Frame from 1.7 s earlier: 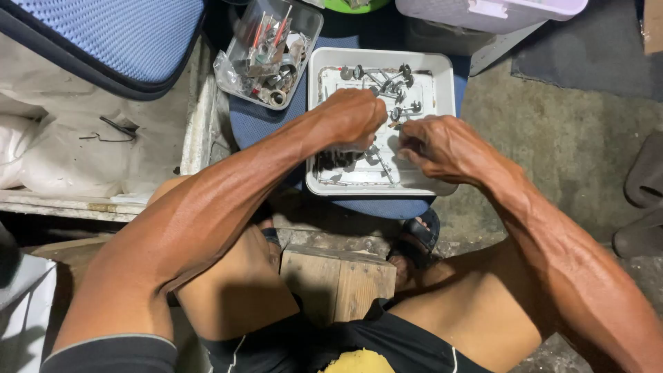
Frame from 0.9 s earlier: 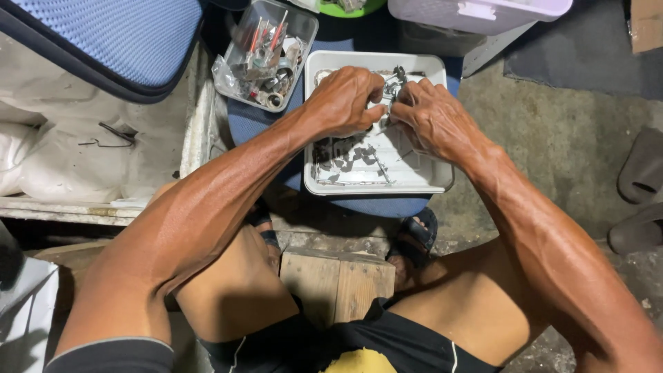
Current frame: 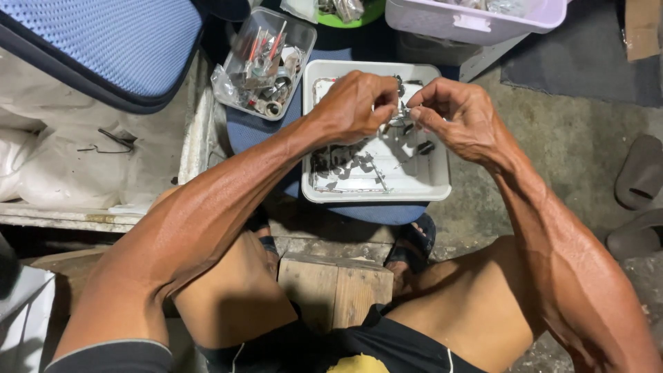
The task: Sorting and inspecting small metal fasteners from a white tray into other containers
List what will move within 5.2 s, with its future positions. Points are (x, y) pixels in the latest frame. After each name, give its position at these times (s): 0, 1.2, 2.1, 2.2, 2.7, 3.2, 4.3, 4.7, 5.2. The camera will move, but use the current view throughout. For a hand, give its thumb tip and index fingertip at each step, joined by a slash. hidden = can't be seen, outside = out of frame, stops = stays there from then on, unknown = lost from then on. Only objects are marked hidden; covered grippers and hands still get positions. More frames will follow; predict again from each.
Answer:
umbrella-head roofing nail: (405, 112) (405, 113) (413, 126) (411, 126) (408, 129) (404, 127) (403, 116) (389, 119) (393, 121)
left hand: (388, 111)/(391, 112) (395, 122)/(386, 121) (361, 130)/(365, 128) (360, 121)/(364, 122) (363, 136)/(358, 129) (374, 117)/(374, 120) (390, 101)/(391, 102) (355, 119)/(348, 114) (363, 106)/(357, 91)
right hand: (414, 115)/(410, 107) (418, 106)/(417, 106) (425, 126)/(426, 118) (427, 126)/(428, 118) (422, 129)/(422, 120) (413, 133)/(410, 122) (402, 122)/(413, 115) (402, 119)/(397, 115) (405, 121)/(399, 115)

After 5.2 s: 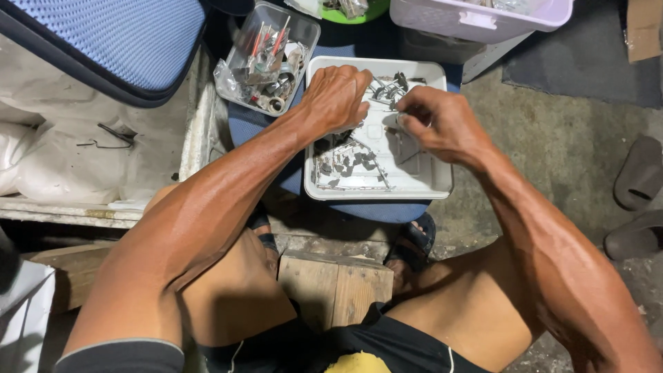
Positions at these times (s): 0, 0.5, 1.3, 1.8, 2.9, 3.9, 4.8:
umbrella-head roofing nail: (395, 120) (421, 93) (418, 100) (402, 112) (399, 128) (395, 121) (410, 121)
left hand: (364, 105)/(358, 90) (401, 101)/(394, 108) (392, 96)/(390, 103) (385, 95)/(386, 104) (356, 101)/(356, 111) (388, 112)/(389, 113) (335, 93)/(341, 99)
right hand: (407, 120)/(400, 114) (427, 94)/(429, 83) (416, 107)/(422, 103) (400, 112)/(413, 112) (405, 129)/(411, 125) (398, 123)/(403, 119) (414, 115)/(411, 115)

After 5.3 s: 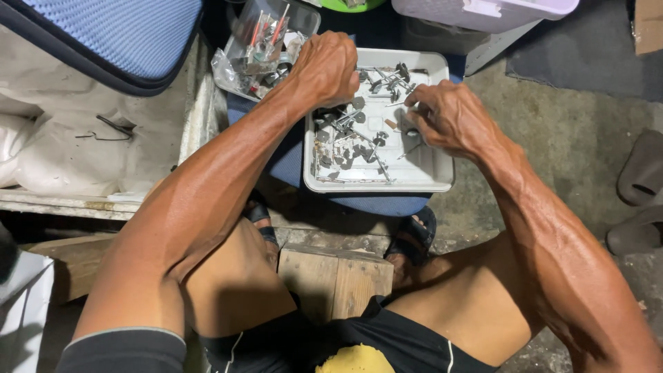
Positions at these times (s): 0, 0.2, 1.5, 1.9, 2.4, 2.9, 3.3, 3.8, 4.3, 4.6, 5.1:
umbrella-head roofing nail: (411, 133) (411, 133) (411, 133) (409, 127) (416, 122) (432, 93) (420, 104) (417, 95) (441, 92) (424, 107) (416, 108)
left hand: (340, 75)/(339, 75) (339, 72)/(344, 87) (346, 73)/(352, 86) (352, 90)/(367, 94) (357, 91)/(356, 103) (407, 100)/(408, 107) (407, 106)/(398, 116) (426, 105)/(417, 83) (389, 63)/(389, 42) (341, 83)/(355, 93) (363, 82)/(367, 89)
right hand: (412, 110)/(413, 109) (425, 108)/(414, 97) (424, 95)/(426, 99) (409, 138)/(407, 126) (421, 125)/(422, 124) (439, 93)/(439, 82) (429, 107)/(431, 99) (422, 100)/(428, 94) (437, 98)/(448, 92) (423, 110)/(422, 108) (415, 109)/(413, 106)

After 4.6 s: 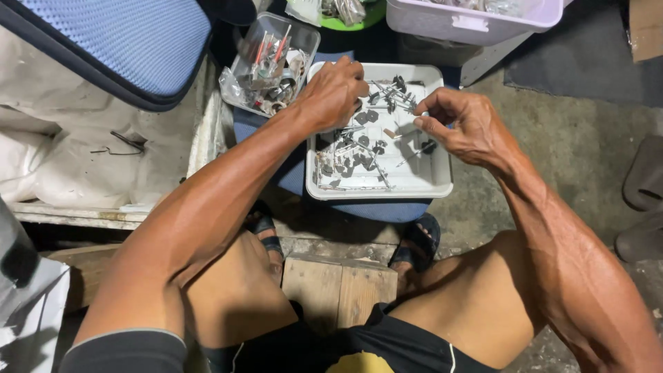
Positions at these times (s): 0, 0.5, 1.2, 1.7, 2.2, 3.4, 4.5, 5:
umbrella-head roofing nail: (418, 116) (411, 117) (402, 107) (411, 103) hidden hidden hidden hidden
umbrella-head roofing nail: hidden hidden hidden hidden hidden (403, 119) (409, 111) (413, 108)
left hand: (340, 96)/(354, 105) (361, 94)/(365, 100) (397, 109)/(396, 109) (348, 89)/(352, 102) (349, 109)/(345, 112) (454, 243)/(479, 234) (385, 102)/(391, 81) (396, 106)/(392, 115)
right hand: (418, 119)/(418, 117) (410, 118)/(408, 116) (402, 114)/(401, 104) (417, 109)/(410, 92) (422, 129)/(420, 126) (411, 125)/(408, 110) (414, 110)/(406, 108) (416, 112)/(418, 106)

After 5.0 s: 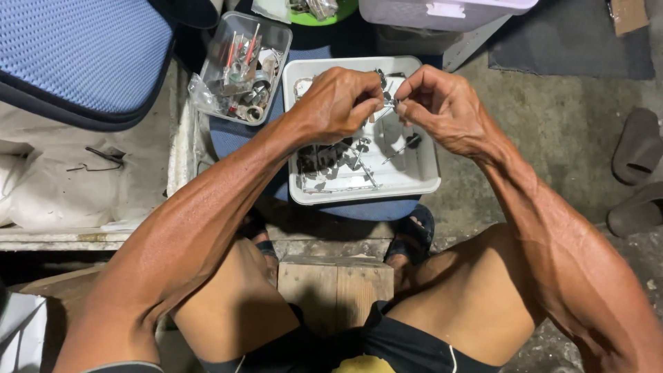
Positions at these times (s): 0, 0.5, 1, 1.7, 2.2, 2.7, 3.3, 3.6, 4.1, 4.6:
umbrella-head roofing nail: (394, 103) (390, 112) (381, 113) (394, 94) (397, 124) (379, 115) (379, 114) hidden hidden hidden
left hand: (376, 101)/(373, 111) (380, 113)/(378, 119) (375, 110)/(371, 111) (383, 92)/(380, 85) (329, 116)/(334, 113) (356, 106)/(356, 102) (381, 114)/(375, 120) (348, 115)/(353, 127) (357, 125)/(349, 131) (379, 109)/(376, 110)
right hand: (397, 107)/(398, 101) (398, 119)/(392, 107) (374, 127)/(389, 108) (404, 97)/(407, 96) (403, 126)/(402, 124) (387, 121)/(383, 120) (380, 118)/(383, 115) (394, 106)/(396, 94) (377, 146)/(378, 131) (398, 111)/(395, 106)

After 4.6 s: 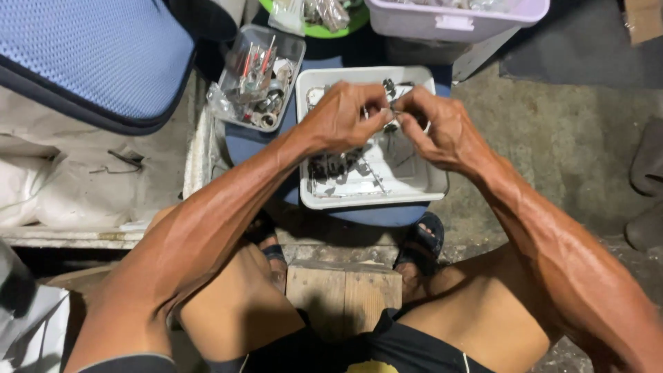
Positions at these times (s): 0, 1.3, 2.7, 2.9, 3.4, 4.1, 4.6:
umbrella-head roofing nail: (393, 114) (390, 133) (388, 133) (388, 133) (372, 126) (383, 115) (385, 117)
left hand: (388, 117)/(385, 118) (359, 138)/(353, 144) (342, 95)/(351, 106) (336, 116)/(337, 116) (343, 123)/(335, 120) (374, 118)/(373, 127) (385, 123)/(386, 116)
right hand: (406, 119)/(404, 114) (406, 139)/(395, 133) (414, 98)/(421, 81) (407, 128)/(402, 117) (390, 136)/(389, 126) (390, 122)/(386, 112) (390, 108)/(400, 106)

